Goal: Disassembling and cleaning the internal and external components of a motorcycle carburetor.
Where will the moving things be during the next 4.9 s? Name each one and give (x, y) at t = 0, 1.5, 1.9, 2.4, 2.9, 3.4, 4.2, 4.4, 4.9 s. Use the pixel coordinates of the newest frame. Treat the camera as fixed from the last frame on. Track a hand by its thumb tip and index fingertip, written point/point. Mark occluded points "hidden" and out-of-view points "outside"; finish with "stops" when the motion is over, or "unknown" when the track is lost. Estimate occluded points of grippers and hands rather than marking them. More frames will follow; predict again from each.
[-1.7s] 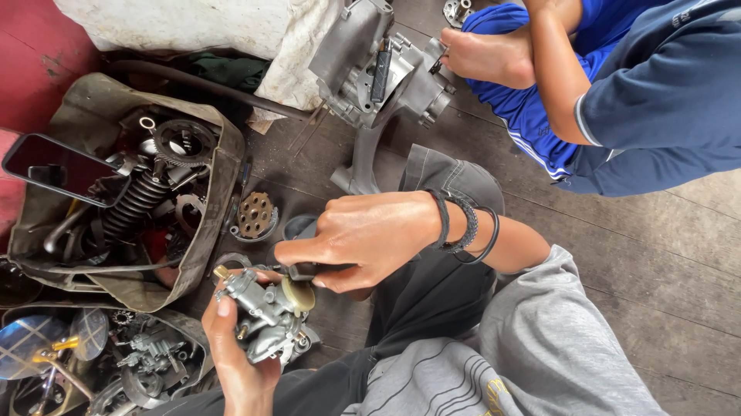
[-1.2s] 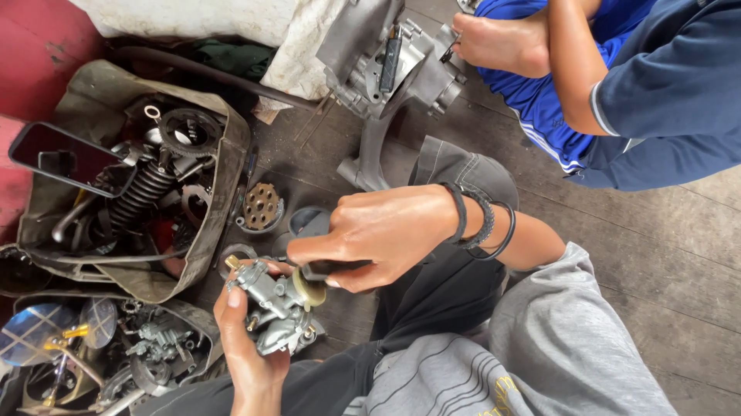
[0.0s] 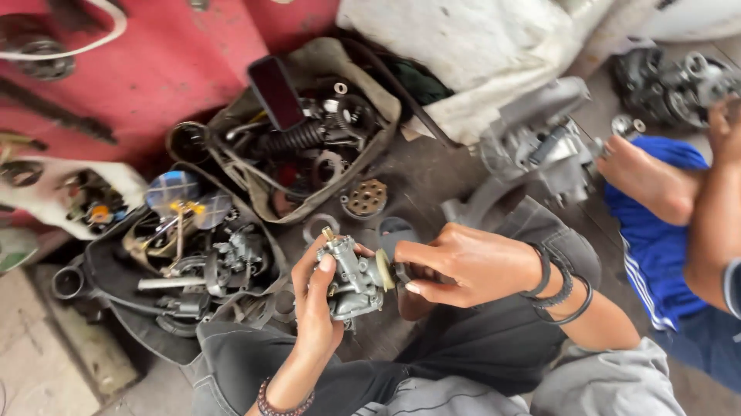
silver carburetor body: (352, 281) (364, 273) (359, 275) (364, 271) (372, 267) (368, 273) (316, 352) (293, 364) (270, 371)
grey-handled cleaning brush: (412, 273) (475, 239) (470, 246) (466, 256) (484, 254) (473, 234) (228, 413) outside outside
left hand: (330, 259)/(353, 245) (346, 248)/(371, 244) (341, 252)/(365, 246) (348, 247)/(372, 243) (355, 244)/(381, 241) (344, 251)/(368, 249) (277, 351)/(285, 312) (243, 348)/(285, 329) (193, 374)/(251, 329)
right hand: (419, 287)/(407, 264) (435, 266)/(429, 240) (428, 270)/(423, 245) (430, 275)/(426, 251) (444, 278)/(431, 249) (434, 267)/(428, 242) (314, 344)/(296, 321) (338, 347)/(315, 333) (330, 385)/(316, 379)

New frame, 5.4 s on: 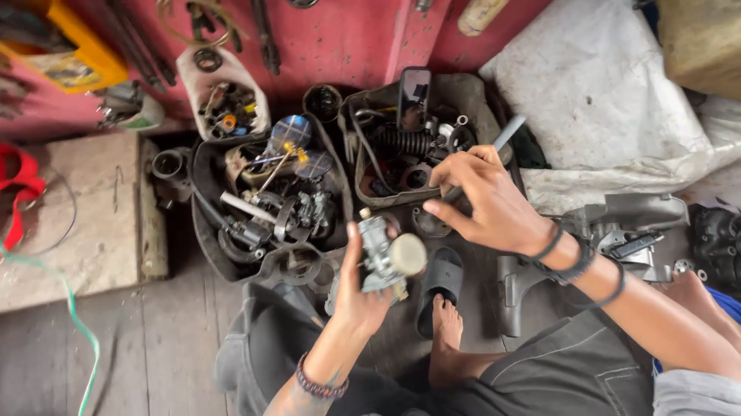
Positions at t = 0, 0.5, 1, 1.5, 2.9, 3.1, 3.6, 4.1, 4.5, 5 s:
silver carburetor body: (387, 255) (364, 243) (345, 240) (346, 240) (393, 228) (398, 228) (373, 235) (378, 239) (391, 248) (377, 231)
grey-handled cleaning brush: (477, 164) (452, 223) (411, 239) (411, 239) hidden hidden hidden hidden hidden hidden
blue-handled screwdriver: hidden hidden hidden hidden (594, 138) (572, 206) (534, 266) (543, 273) (543, 270) (518, 241)
left hand: (342, 224)/(385, 230) (332, 224)/(360, 219) (324, 226)/(344, 220) (327, 227)/(344, 221) (363, 239)/(374, 218) (384, 258)/(371, 211) (333, 248)/(360, 199) (340, 254)/(366, 212) (380, 276)/(368, 223) (354, 266)/(369, 215)
right hand: (430, 204)/(431, 186) (452, 234)/(449, 219) (410, 240)/(408, 224) (456, 197)/(450, 189) (586, 136)/(580, 115) (572, 198)/(575, 172) (491, 259)/(468, 251) (502, 256)/(474, 260) (498, 254)/(473, 258) (482, 246)/(465, 233)

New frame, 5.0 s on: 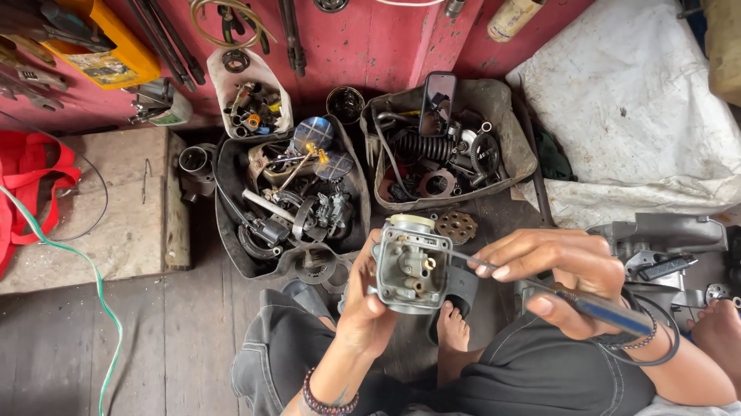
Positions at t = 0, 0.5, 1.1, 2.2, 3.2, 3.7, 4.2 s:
silver carburetor body: (411, 266) (420, 276) (416, 286) (407, 284) (423, 278) (425, 284) (411, 271)
blue-handled screwdriver: (556, 294) (538, 294) (541, 283) (537, 268) (573, 271) (557, 292) (541, 278)
left hand: (386, 305)/(402, 244) (390, 319)/(400, 242) (403, 324)/(404, 263) (412, 332)/(392, 263) (417, 314)/(403, 253) (422, 320)/(410, 259) (431, 309)/(401, 256)
right hand: (525, 303)/(506, 283) (487, 297)/(480, 280) (508, 290)/(494, 292) (487, 281)/(482, 274) (519, 288)/(502, 279) (479, 292)/(470, 281) (473, 282)/(464, 273)

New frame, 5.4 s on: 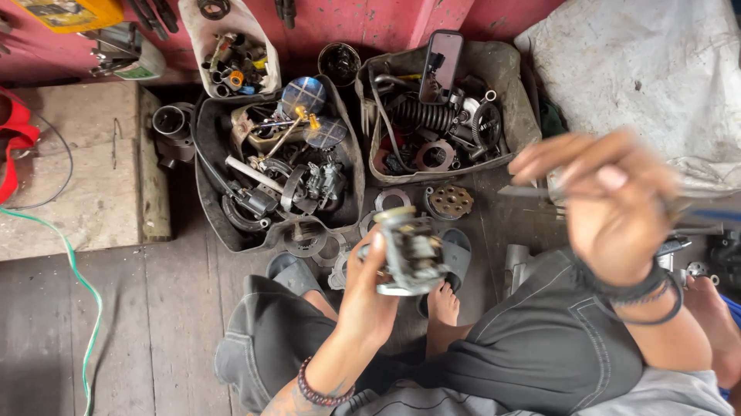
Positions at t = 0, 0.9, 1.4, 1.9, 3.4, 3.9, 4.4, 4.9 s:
silver carburetor body: (409, 252) (347, 289) (358, 275) (401, 255) (377, 293) (379, 291) (391, 298) (387, 298)
blue-handled screwdriver: (671, 210) (420, 104) (463, 197) (535, 251) (572, 243) (527, 230) (500, 252) (474, 240)
left hand: (382, 238)/(408, 218) (315, 291)/(338, 271) (337, 293)/(324, 271) (382, 269)/(399, 249) (383, 349)/(354, 267) (391, 347)/(354, 261) (416, 345)/(377, 267) (414, 348)/(383, 269)
right hand: (607, 171)/(572, 178) (430, 113)/(426, 104) (436, 170)/(417, 178) (528, 243)/(479, 264) (478, 289)/(497, 294) (445, 280)/(470, 271) (431, 304)/(457, 303) (417, 292)/(445, 310)

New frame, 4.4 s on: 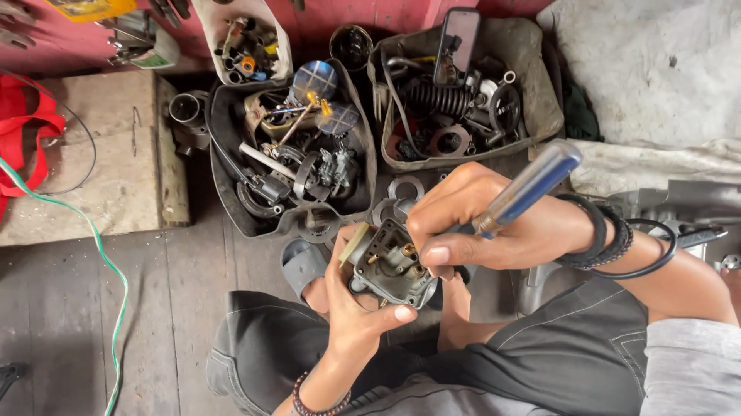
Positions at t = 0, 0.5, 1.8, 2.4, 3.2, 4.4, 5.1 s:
silver carburetor body: (390, 266) (386, 264) (359, 278) (364, 281) (272, 340) (313, 301) (390, 266)
grey-handled cleaning brush: hidden hidden hidden hidden hidden (447, 201) (497, 194)
blue-handled screwdriver: (500, 210) (473, 199) (496, 303) (488, 252) hidden hidden hidden
left hand: (414, 311)/(378, 235) (412, 314)/(384, 236) (411, 303)/(334, 255) (413, 305)/(351, 239) (218, 386)/(302, 269) (273, 328)/(327, 240) (334, 263)/(371, 196)
right hand: (425, 264)/(454, 266) (410, 252)/(442, 275) (393, 331)/(420, 312) (413, 303)/(445, 296) (420, 234)/(436, 236) (447, 221)/(454, 202) (477, 238)/(467, 218)

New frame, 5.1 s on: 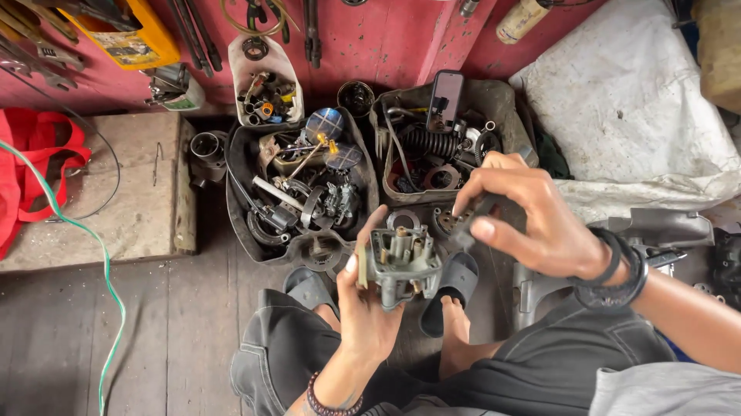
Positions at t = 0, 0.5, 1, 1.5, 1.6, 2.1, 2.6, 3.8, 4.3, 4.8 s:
silver carburetor body: (401, 263) (398, 268) (389, 263) (385, 260) (386, 252) (393, 255) (406, 263) (384, 266) (381, 266) (366, 250)
grey-handled cleaning brush: (486, 202) (461, 212) (487, 199) (496, 204) (479, 223) (472, 219) (489, 219) (472, 204) (465, 203) (433, 275)
left hand: (356, 257)/(384, 209) (379, 273)/(400, 227) (377, 281)/(385, 235) (366, 279)/(373, 228) (374, 273)/(372, 225) (367, 266)/(380, 227) (402, 288)/(393, 241) (389, 286)/(383, 239) (338, 256)/(369, 225) (337, 266)/(355, 228)
right hand: (474, 228)/(465, 217) (423, 291)/(441, 243) (438, 269)/(461, 226) (453, 288)/(471, 232) (433, 311)/(448, 259) (425, 307)/(442, 257) (445, 307)/(462, 251) (433, 289)/(450, 236) (438, 233)/(451, 214) (427, 283)/(432, 272)

